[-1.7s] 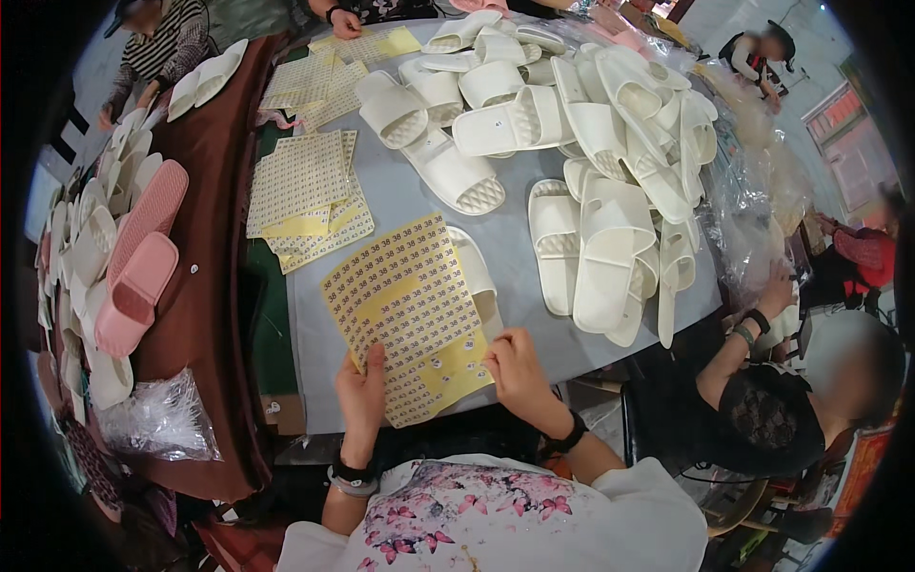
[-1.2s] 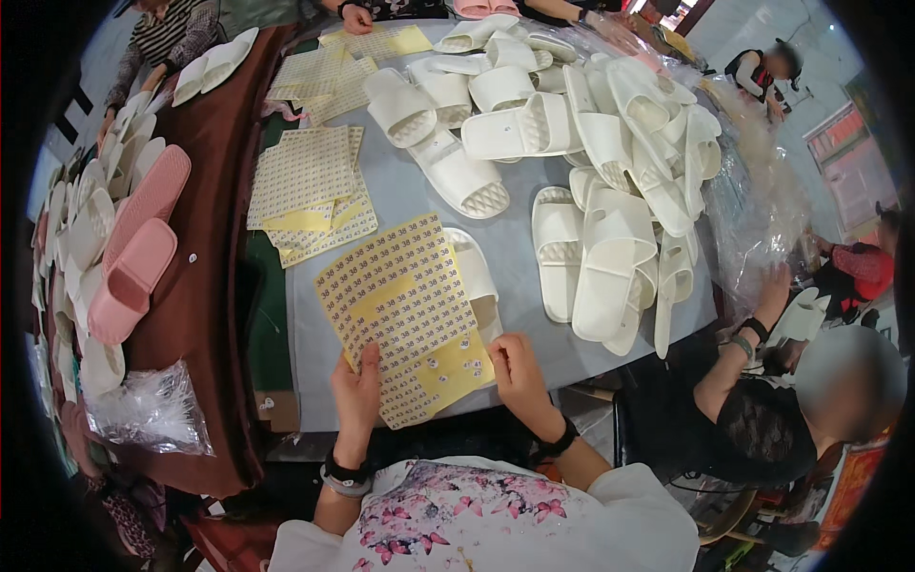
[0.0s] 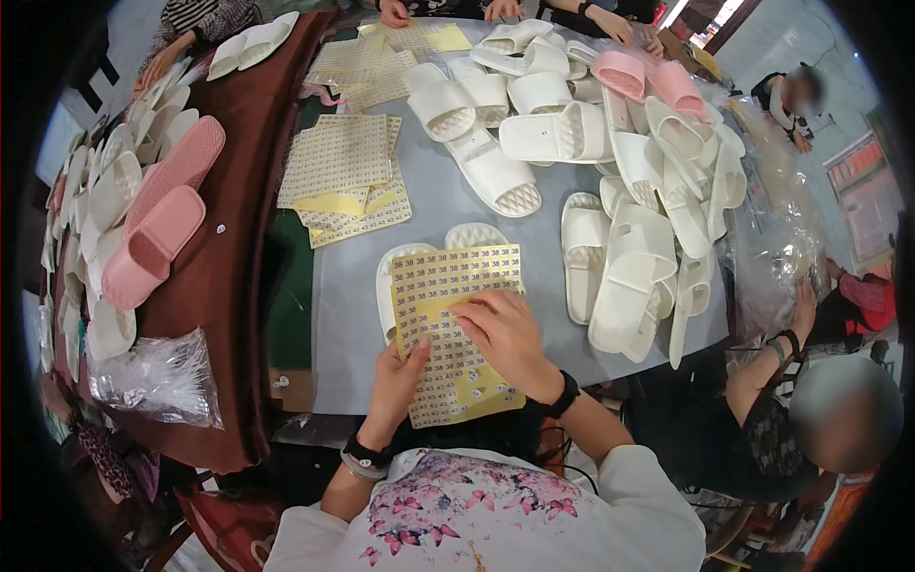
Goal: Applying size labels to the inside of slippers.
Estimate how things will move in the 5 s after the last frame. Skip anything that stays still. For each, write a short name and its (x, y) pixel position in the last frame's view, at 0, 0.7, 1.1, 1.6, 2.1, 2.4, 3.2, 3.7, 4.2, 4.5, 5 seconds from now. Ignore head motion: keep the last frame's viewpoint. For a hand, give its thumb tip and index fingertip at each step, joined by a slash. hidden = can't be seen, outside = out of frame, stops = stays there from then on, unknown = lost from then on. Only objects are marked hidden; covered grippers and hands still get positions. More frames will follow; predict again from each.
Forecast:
yellow size 38 label sheet: (457, 333) (459, 335) (460, 337) (457, 333) (341, 316) (344, 323) (309, 328) (312, 317) (358, 321) (372, 315) (366, 322)
white slipper: (476, 239) (476, 239) (476, 239) (476, 239) (476, 239) (476, 239) (476, 239) (495, 286) (590, 240) (735, 145) (727, 147)
white slipper: (393, 272) (393, 272) (393, 272) (393, 272) (393, 272) (393, 272) (393, 272) (424, 316) (513, 270) (681, 137) (687, 122)
left hand: (426, 343)/(430, 341) (423, 332)/(437, 331) (422, 333)/(435, 331) (422, 334)/(435, 332) (300, 337)/(310, 329) (299, 344)/(306, 337) (269, 353)/(280, 343) (274, 347)/(284, 334) (321, 336)/(326, 327) (333, 338)/(338, 328) (333, 341)/(334, 331)
right hand: (463, 322)/(462, 311) (454, 316)/(456, 308) (456, 314)/(458, 310) (459, 317)/(464, 310) (524, 349)/(531, 342) (509, 350)/(515, 343) (522, 333)/(523, 324) (450, 342)/(447, 318) (519, 290)/(534, 292) (689, 134)/(701, 126) (712, 130)/(711, 124)

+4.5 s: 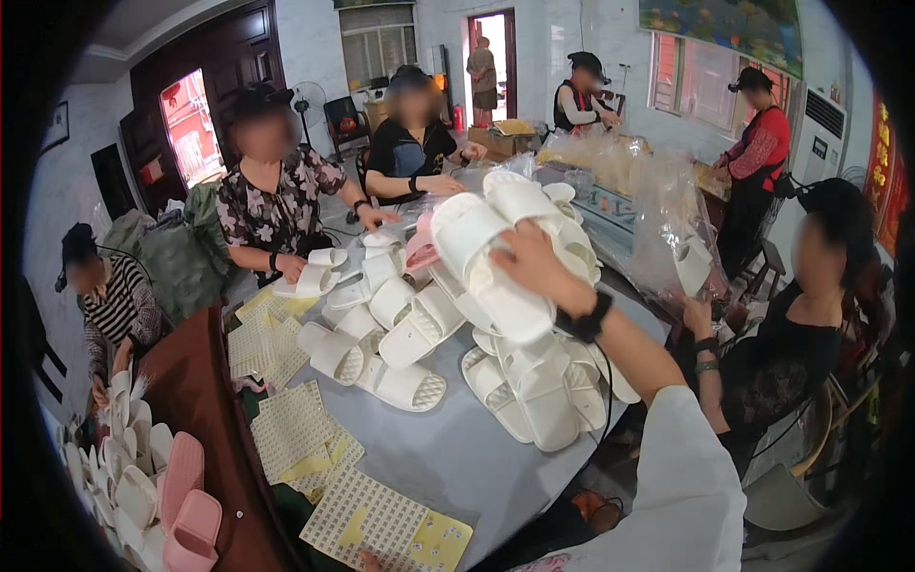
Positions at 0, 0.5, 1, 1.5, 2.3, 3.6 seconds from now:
yellow size 38 label sheet: (386, 526) (386, 533) (389, 533) (387, 535) (365, 551) outside
white slipper: (489, 266) (496, 236) (498, 237) hidden hidden hidden
white slipper: (543, 389) (543, 389) (543, 388) (517, 330) (518, 356) (518, 356)
pink slipper: (180, 470) (180, 470) (180, 470) (180, 470) (180, 470) (210, 455)
left hand: (368, 555)/(369, 547) (370, 557)/(368, 551) (369, 553)/(368, 548) (363, 555)/(366, 548) outside/(358, 568) outside
right hand: (492, 258)/(499, 240) (516, 224)/(515, 218) (540, 461)/(543, 407) (518, 393)/(520, 339) (441, 471)/(428, 446) (197, 507)/(171, 480)

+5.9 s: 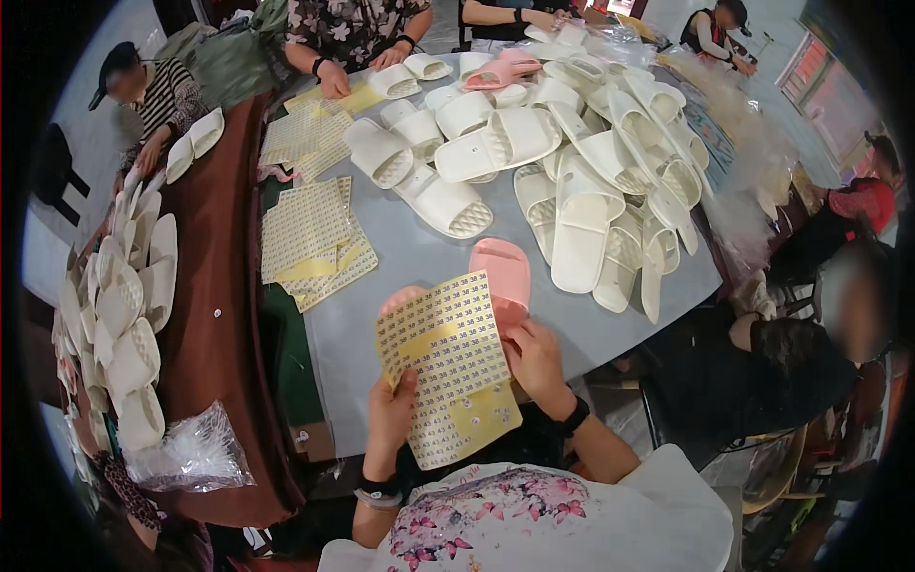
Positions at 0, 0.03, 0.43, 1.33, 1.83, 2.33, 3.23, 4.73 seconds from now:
yellow size 38 label sheet: (449, 369) (447, 367) (470, 368) (471, 358) (437, 336) (462, 355) (430, 345) (392, 358)
pink slipper: (502, 286) (502, 285) (500, 257) (501, 258) (499, 276) stops
left hand: (410, 372)/(413, 364) (409, 373)/(413, 366) (432, 370)/(440, 367) (436, 364)/(442, 361) (406, 349)/(410, 345) (434, 360)/(433, 351) (400, 356)/(407, 351) (354, 376)/(363, 367)
right hand: (506, 346)/(507, 339) (506, 346)/(507, 339) (501, 351)/(504, 336) (499, 360)/(501, 341) (545, 333)/(544, 334) (484, 331)/(486, 325) (502, 297)/(507, 284) (568, 264)/(567, 255)

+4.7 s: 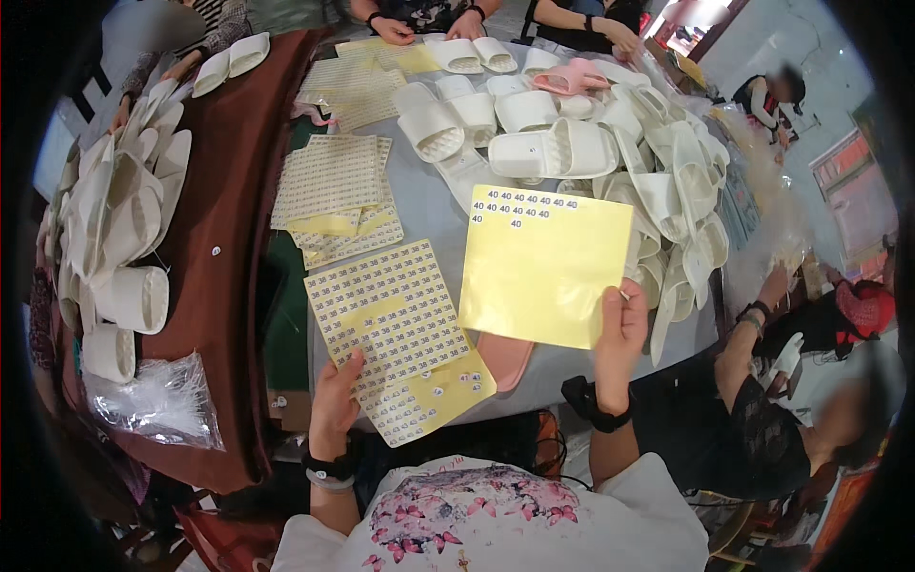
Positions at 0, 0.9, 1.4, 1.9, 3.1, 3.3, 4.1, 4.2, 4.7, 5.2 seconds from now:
yellow size 38 label sheet: (397, 340) (357, 290) (372, 291) (388, 301) (370, 272) (364, 257) (320, 313) (317, 309) (323, 309) (314, 294)
yellow size 40 label sheet: (543, 266) (401, 348) (394, 366) (403, 380) (394, 344) (405, 341) (336, 345) (334, 339) (336, 335) (370, 341)
pink slipper: (505, 360) (505, 360) (505, 360) (505, 360) (513, 315) (519, 316) (520, 308) (509, 311) (475, 308) (707, 176)
pink slipper: (398, 295) (398, 295) (398, 295) (398, 295) (398, 295) (398, 295) (398, 295) (398, 295) (422, 329) (642, 175)
left hand: (354, 351)/(364, 342) (367, 358)/(374, 348) (365, 378)/(374, 360) (369, 375)/(388, 367) (363, 332)/(372, 320) (351, 335)/(359, 322) (306, 344)/(330, 340) (304, 344)/(328, 340) (305, 344)/(334, 339) (330, 352)/(346, 351)
right hand: (607, 293)/(607, 283) (451, 334)/(452, 319) (388, 350)/(386, 337) (399, 351)/(405, 337) (502, 356)/(511, 349) (507, 352)/(517, 347) (482, 299)/(487, 306) (469, 323)/(475, 328) (434, 318)/(446, 321) (667, 177)/(671, 189)

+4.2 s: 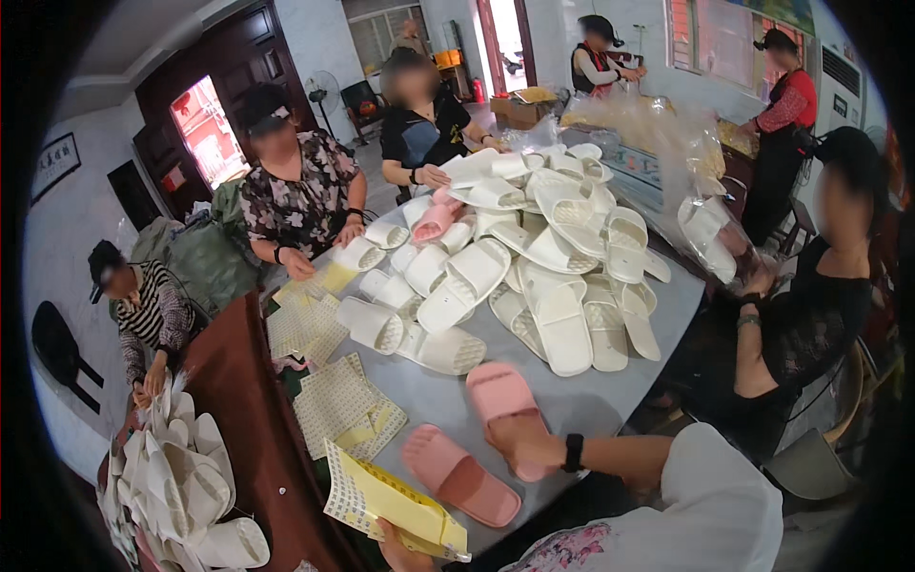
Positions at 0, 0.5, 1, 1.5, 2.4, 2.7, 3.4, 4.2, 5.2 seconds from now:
yellow size 38 label sheet: (379, 496) (384, 495) (371, 488) (397, 474) (360, 501) (365, 511) (367, 511) outside (395, 423)
yellow size 40 label sheet: (405, 511) (405, 508) (431, 498) (460, 491) (422, 517) (429, 528) (428, 527) outside (450, 461)
pink slipper: (510, 416) (484, 431) (551, 220) (571, 190) (511, 260) stops
pink slipper: (460, 475) (455, 468) (508, 265) (528, 204) (483, 274) stops
white slipper: hidden hidden hidden (171, 488) (171, 488) (172, 478) (117, 398) (402, 456) hidden
white slipper: hidden hidden hidden hidden (188, 515) (188, 515) (175, 530) (494, 501) (522, 482)
left hand: (383, 524)/(402, 513) (386, 524)/(406, 511) (407, 520)/(420, 514) (427, 515)/(432, 508) (405, 546)/(409, 537) (413, 554)/(414, 545) (407, 554)/(412, 541) outside (404, 480)/(408, 472)
right hand: (491, 443)/(501, 443) (465, 455)/(478, 452) (534, 242)/(549, 243) (548, 190)/(559, 185) (241, 469)/(239, 463) (183, 487)/(198, 497) (133, 401)/(142, 410) (421, 365)/(426, 364) (549, 477)/(515, 441)

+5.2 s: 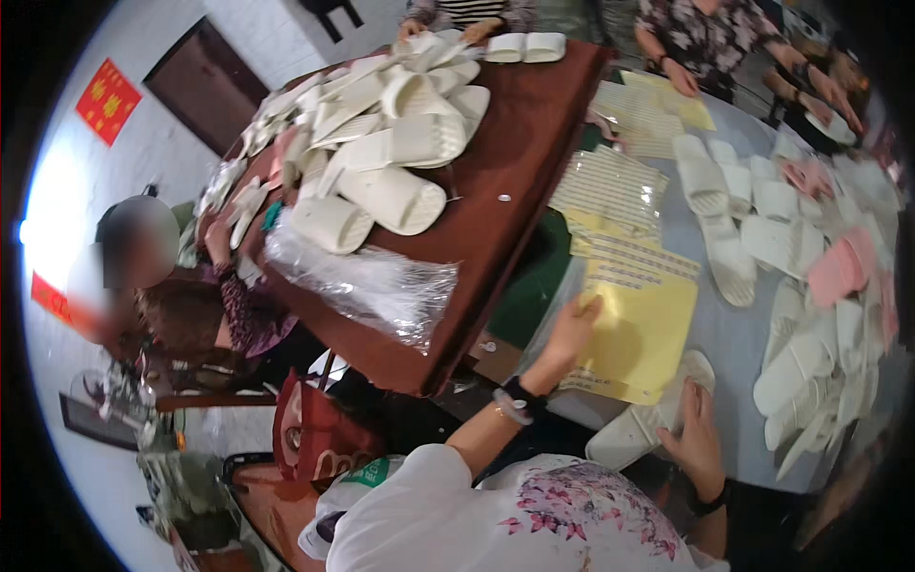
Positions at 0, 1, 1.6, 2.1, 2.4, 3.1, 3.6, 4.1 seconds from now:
yellow size 38 label sheet: (639, 257) (609, 303) (561, 268) (614, 286) (625, 283) (626, 296) stops
yellow size 40 label sheet: (633, 332) (598, 373) (585, 348) (619, 364) (627, 357) (621, 361) (623, 356) (625, 355)
white slipper: (650, 412) (680, 357) (678, 359) (690, 338) (695, 336) (690, 346) stops
left hand: (590, 301)/(596, 299) (567, 350)/(570, 359) (532, 330)/(538, 324) (573, 342)/(577, 335) (582, 342)/(588, 339) (583, 340)/(592, 347) stops
right hand: (658, 432)/(685, 381) (687, 372)/(696, 331) (660, 397)/(667, 395) (644, 403)/(660, 392) (658, 403)/(670, 392) (666, 427)/(672, 422) (651, 421)/(657, 417) (651, 424)/(662, 418)

